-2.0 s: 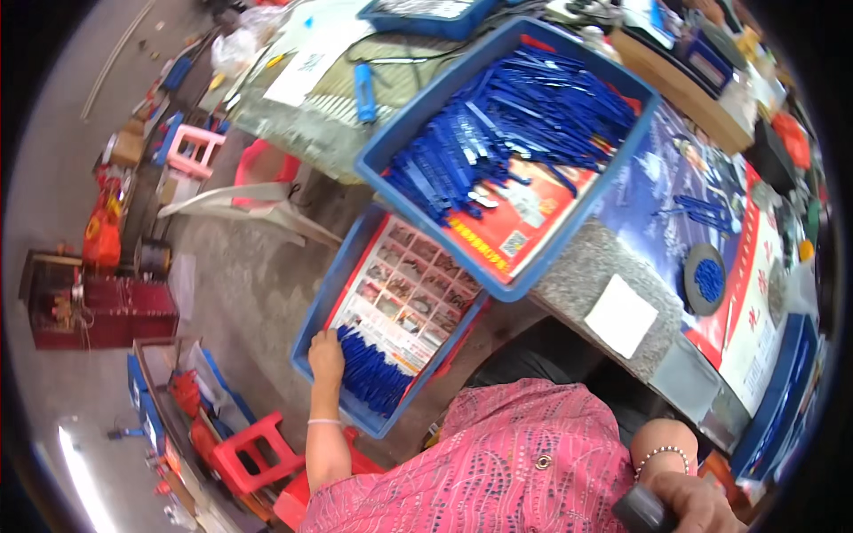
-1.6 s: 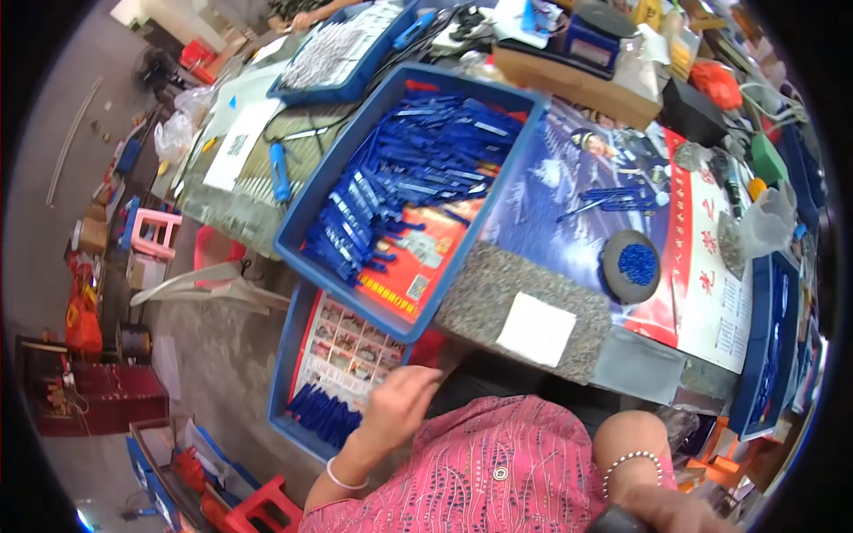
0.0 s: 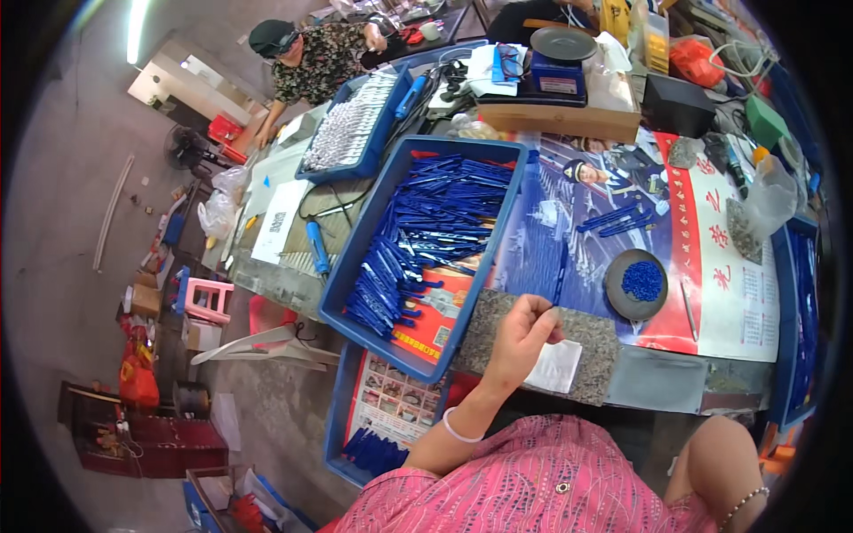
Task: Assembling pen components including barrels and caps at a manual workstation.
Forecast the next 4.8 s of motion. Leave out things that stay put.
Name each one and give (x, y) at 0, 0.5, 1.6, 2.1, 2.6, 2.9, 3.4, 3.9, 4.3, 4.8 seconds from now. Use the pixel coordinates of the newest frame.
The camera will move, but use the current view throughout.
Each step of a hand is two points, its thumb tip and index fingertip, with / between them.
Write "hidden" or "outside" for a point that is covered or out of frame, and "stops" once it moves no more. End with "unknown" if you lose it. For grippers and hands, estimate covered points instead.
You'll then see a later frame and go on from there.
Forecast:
blue plastic pen barrel: (560, 277) (591, 295) (647, 399) (593, 412) (633, 400) (641, 388) (641, 393) (606, 391) (593, 379) (538, 336)
small hammer with thin metal handle: hidden hidden (667, 389) (613, 398) (653, 392) (664, 380) (662, 379) (654, 361) (639, 359) (604, 422)
left hand: (550, 312)/(550, 313) (575, 333)/(574, 333) outside unknown

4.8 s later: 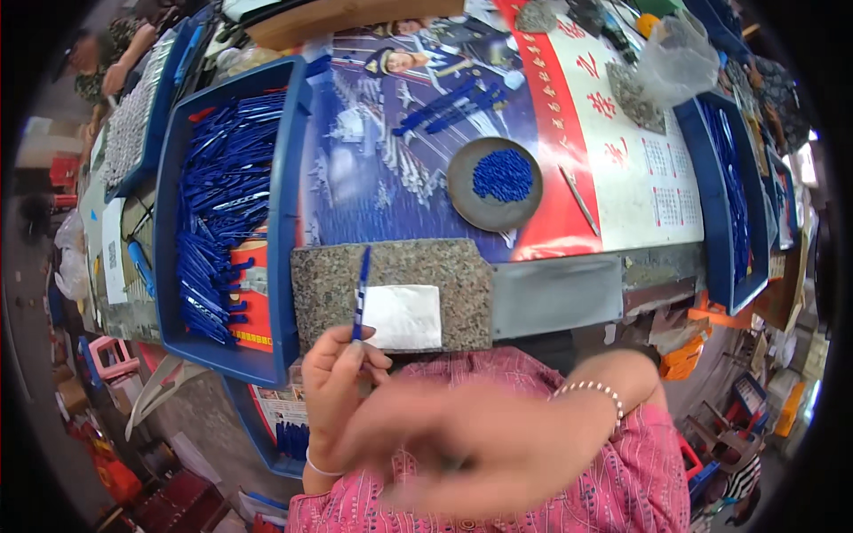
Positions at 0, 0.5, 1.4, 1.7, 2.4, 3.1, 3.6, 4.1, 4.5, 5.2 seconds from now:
blue plastic pen barrel: (361, 298) (346, 315) (374, 313) (377, 311) (402, 308) (452, 325) (472, 334) (470, 346) (467, 325) (451, 294)
small hammer with thin metal handle: (446, 460) (506, 307) (527, 174) (514, 182) (547, 256) (621, 346) (581, 392) (599, 398) (561, 374) (499, 311)
left hand: (354, 346)/(365, 332) (359, 362)/(369, 349) (384, 360)/(391, 347) (384, 357)/(394, 346) (407, 358)/(415, 346) (448, 376)/(455, 363) (462, 381)/(470, 369) (461, 391)/(470, 378) (459, 372)/(471, 358) (443, 345)/(454, 329)
right hand: (401, 479)/(357, 417) (492, 370)/(456, 339) (533, 195)/(535, 188) (521, 200)/(524, 194) (511, 282)/(526, 271) (591, 364)/(594, 352) (575, 398)/(578, 397) (596, 394)/(600, 391) (551, 353)/(554, 343) (497, 320)/(487, 319)

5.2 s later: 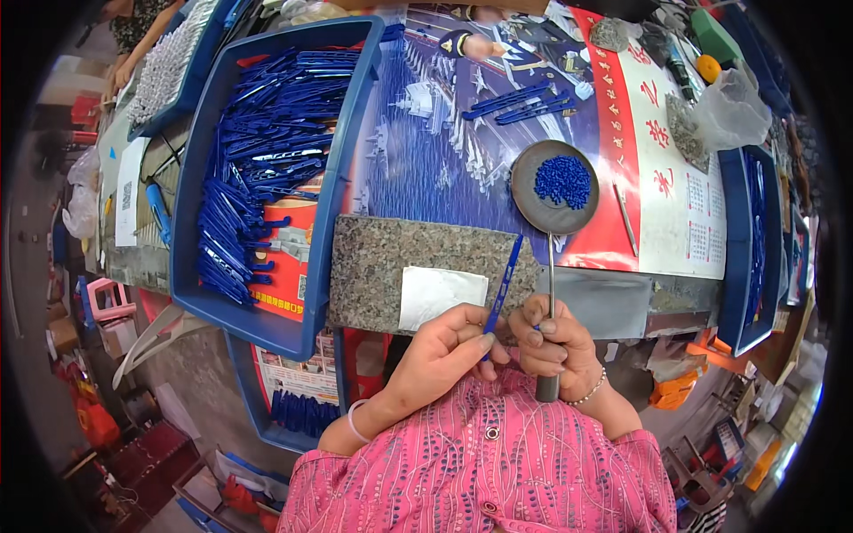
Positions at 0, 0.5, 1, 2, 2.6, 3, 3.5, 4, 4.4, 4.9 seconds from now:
blue plastic pen barrel: (503, 289) (507, 296) (507, 297) (523, 310) (523, 333) (531, 327) (519, 329) (459, 303) (468, 298) (472, 300)
small hammer with thin metal handle: (550, 314) (553, 322) (546, 335) (524, 345) (551, 328) (554, 327) (544, 331) (513, 318) (548, 356) (524, 434)
left hand: (486, 339)/(498, 324) (490, 346)/(502, 331) (492, 352)/(503, 325) (488, 358)/(491, 331) (494, 371)/(502, 354) (504, 372)/(508, 360) (490, 364)/(496, 359) (450, 355)/(469, 343) (465, 347)/(481, 350) (464, 347)/(479, 357)
right hand: (548, 323)/(537, 320) (543, 331)/(540, 326) (511, 350)/(520, 327) (508, 354)/(514, 342) (519, 346)/(520, 320) (528, 334)/(524, 321) (512, 336)/(512, 322) (499, 316)/(488, 312) (504, 335)/(495, 331) (484, 402)/(478, 377)

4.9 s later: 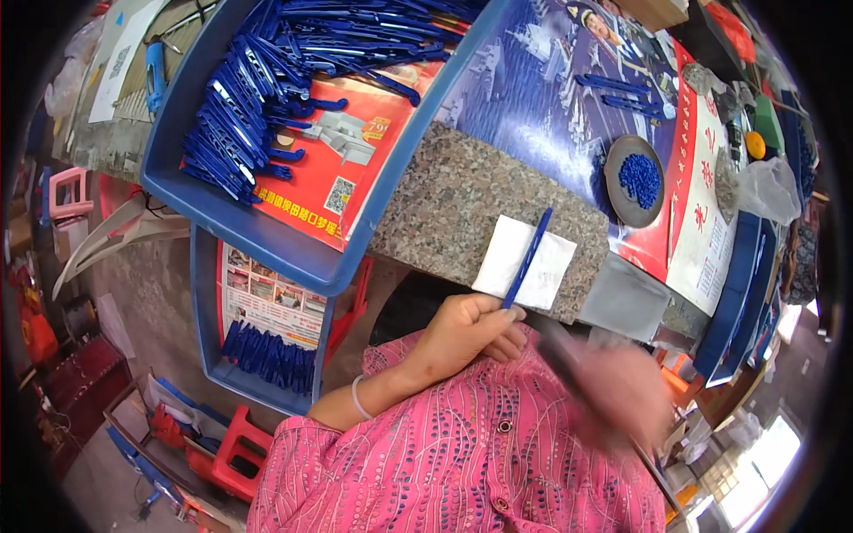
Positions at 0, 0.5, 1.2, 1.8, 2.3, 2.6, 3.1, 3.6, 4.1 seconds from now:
blue plastic pen barrel: (526, 261) (521, 262) (521, 259) (523, 264) (520, 261) (518, 260) (540, 279) (568, 296) (570, 297)
small hammer with thin metal handle: (602, 413) (621, 337) (583, 367) (602, 358) (586, 332) (608, 326) (565, 315) (579, 316) (588, 309)
left hand: (508, 311)/(517, 325) (510, 313)/(520, 321) (504, 311)/(515, 324) (508, 315)/(516, 331) (508, 314)/(516, 328) (506, 313)/(514, 325) (511, 335)/(511, 317) stops
right hand: (559, 375)/(555, 347) (606, 320)/(578, 302) (566, 353)/(536, 317) (553, 324)/(533, 296) (562, 330)/(537, 301) (591, 312)/(573, 301) (534, 322)/(526, 297) (545, 325)/(539, 301) (556, 314)/(547, 296)

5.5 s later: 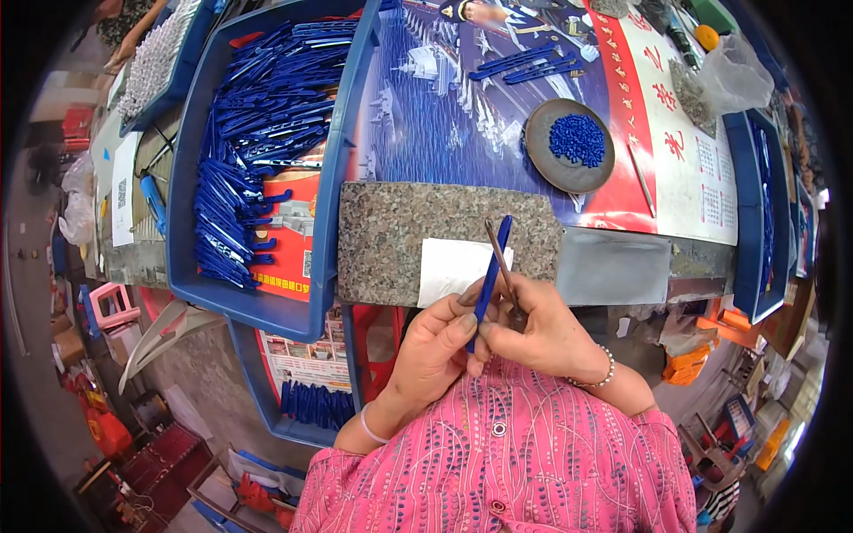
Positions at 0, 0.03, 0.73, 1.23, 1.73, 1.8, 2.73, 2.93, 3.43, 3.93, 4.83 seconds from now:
blue plastic pen barrel: (488, 284) (489, 284) (503, 287) (511, 292) (528, 287) (526, 286) (489, 269) (492, 266) (489, 265) (490, 268) (507, 298)
small hammer with thin metal handle: (509, 286) (510, 286) (544, 275) (548, 279) (553, 278) (552, 278) (551, 319) (548, 326) (585, 437) (543, 388) (542, 268)
left hand: (463, 313)/(484, 310) (465, 314)/(484, 311) (473, 313)/(498, 320) (487, 324)/(502, 324) (499, 340)/(515, 332) (500, 340)/(518, 334) (487, 323)/(504, 322) (488, 317)/(505, 322) (496, 320)/(512, 326) (489, 318)/(502, 332) (478, 337)/(502, 365)
right hand: (485, 326)/(474, 302) (485, 327)/(474, 303) (512, 283)/(499, 277) (511, 291)/(505, 284) (525, 281)/(518, 280) (523, 281)/(516, 280) (526, 309)/(520, 294) (514, 315)/(506, 299) (501, 347)/(485, 316) (506, 354)/(487, 327) (512, 284)/(504, 280)

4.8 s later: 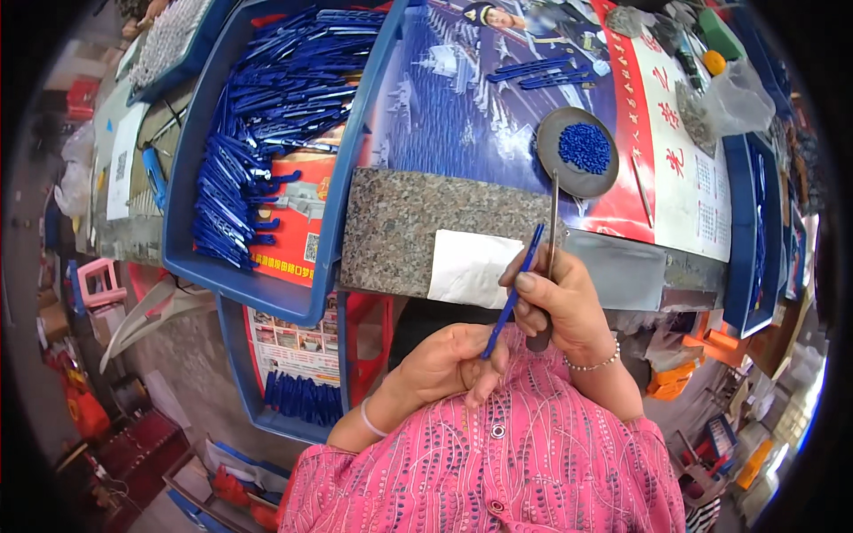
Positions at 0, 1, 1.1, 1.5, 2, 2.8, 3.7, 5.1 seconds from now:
blue plastic pen barrel: (513, 292) (528, 275) (533, 276) (533, 275) (529, 267) (513, 337) (504, 338) (443, 323)
small hammer with thin metal handle: (549, 264) (564, 253) (565, 251) (565, 249) (581, 256) (590, 272) (579, 264) hidden
left hand: (481, 330)/(503, 360) (500, 304)/(520, 315) (503, 307)/(524, 316) (503, 310)/(523, 316) (473, 282)/(499, 252) (522, 326)/(532, 312) (517, 307)/(536, 315) (451, 292)/(474, 300)
right hand: (520, 277)/(510, 274) (536, 255)/(529, 260) (538, 255)/(529, 260) (539, 256)/(529, 258) (542, 266)/(546, 262) (550, 285)/(547, 284) (544, 273)/(541, 279) (364, 441)/(366, 449)

